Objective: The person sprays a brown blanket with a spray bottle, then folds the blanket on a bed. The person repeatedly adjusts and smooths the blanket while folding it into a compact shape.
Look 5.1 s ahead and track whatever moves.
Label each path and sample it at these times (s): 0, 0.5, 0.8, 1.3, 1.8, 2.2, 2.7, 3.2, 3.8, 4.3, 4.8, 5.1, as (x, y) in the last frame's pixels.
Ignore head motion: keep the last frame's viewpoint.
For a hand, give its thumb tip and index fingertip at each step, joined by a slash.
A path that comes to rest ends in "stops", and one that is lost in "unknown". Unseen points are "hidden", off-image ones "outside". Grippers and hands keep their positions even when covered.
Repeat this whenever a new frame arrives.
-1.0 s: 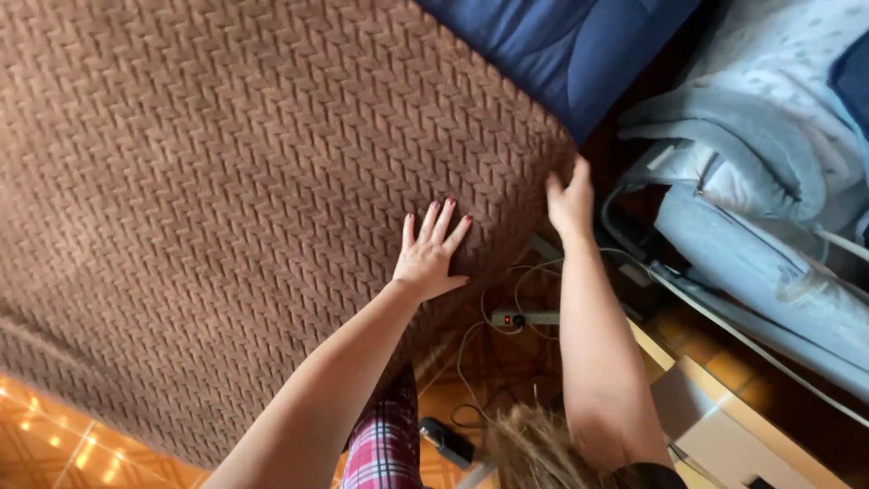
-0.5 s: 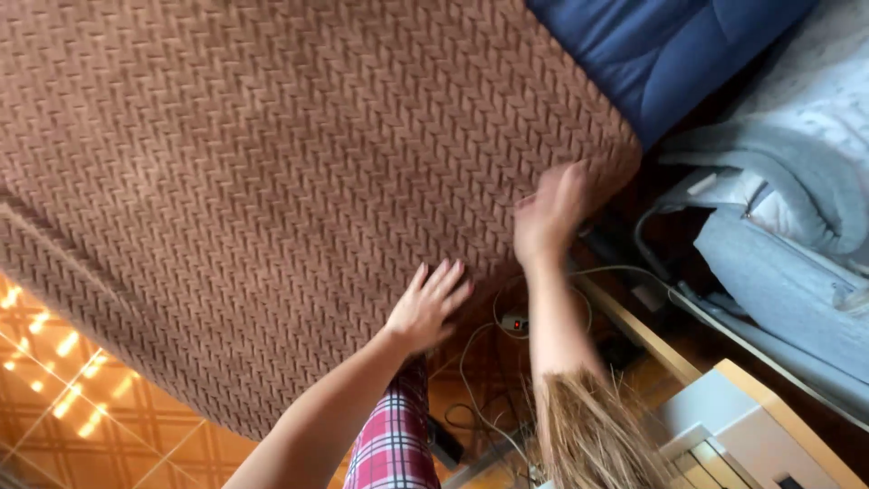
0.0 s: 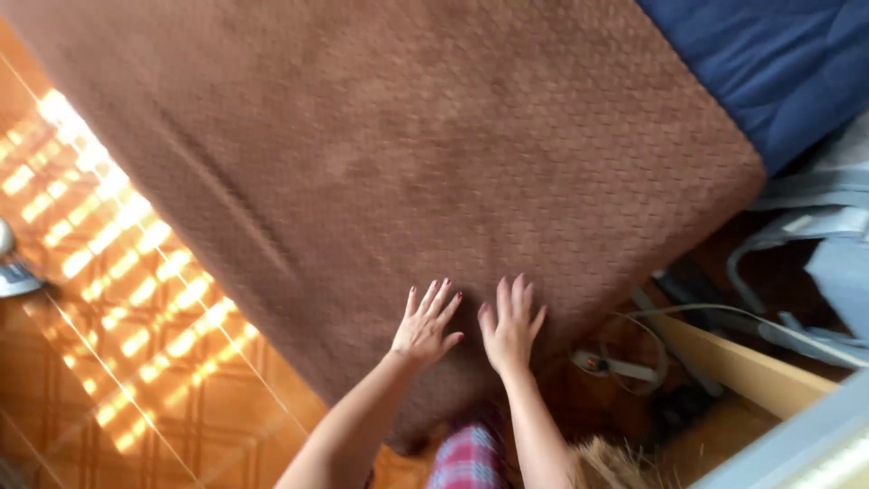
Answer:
left hand: (460, 335)/(460, 295) (325, 403)/(344, 362) (313, 422)/(317, 387) (236, 404)/(240, 351) outside outside outside outside outside outside unknown
right hand: (489, 311)/(511, 281) (389, 444)/(420, 417) (384, 462)/(400, 437) (358, 437)/(393, 407) (81, 259)/(107, 215) outside outside outside outside outside outside outside

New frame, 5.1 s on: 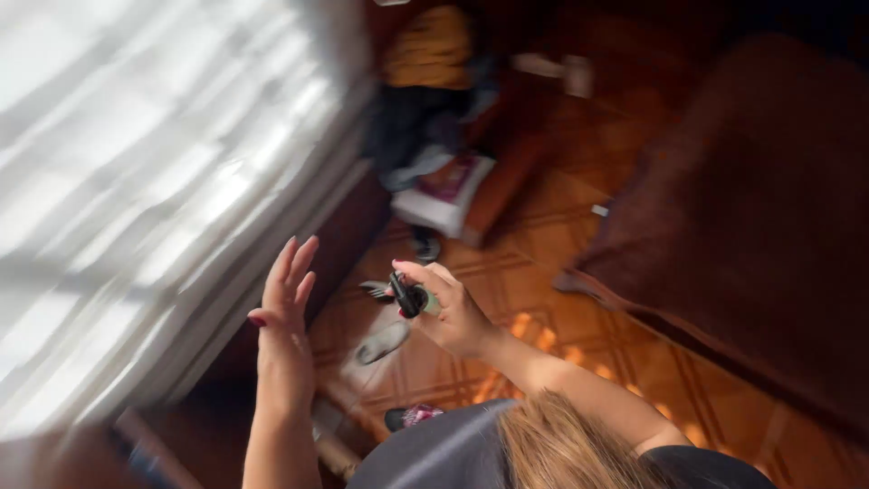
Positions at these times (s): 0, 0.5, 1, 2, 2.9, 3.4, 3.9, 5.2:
green spray bottle with black nozzle: (415, 297) (777, 342) outside outside outside outside outside outside
left hand: (259, 316)/(296, 240) (716, 259)/(709, 239) outside/(852, 164) outside outside outside outside outside
right hand: (411, 306)/(401, 268) (822, 300)/(832, 305) outside outside outside outside outside outside

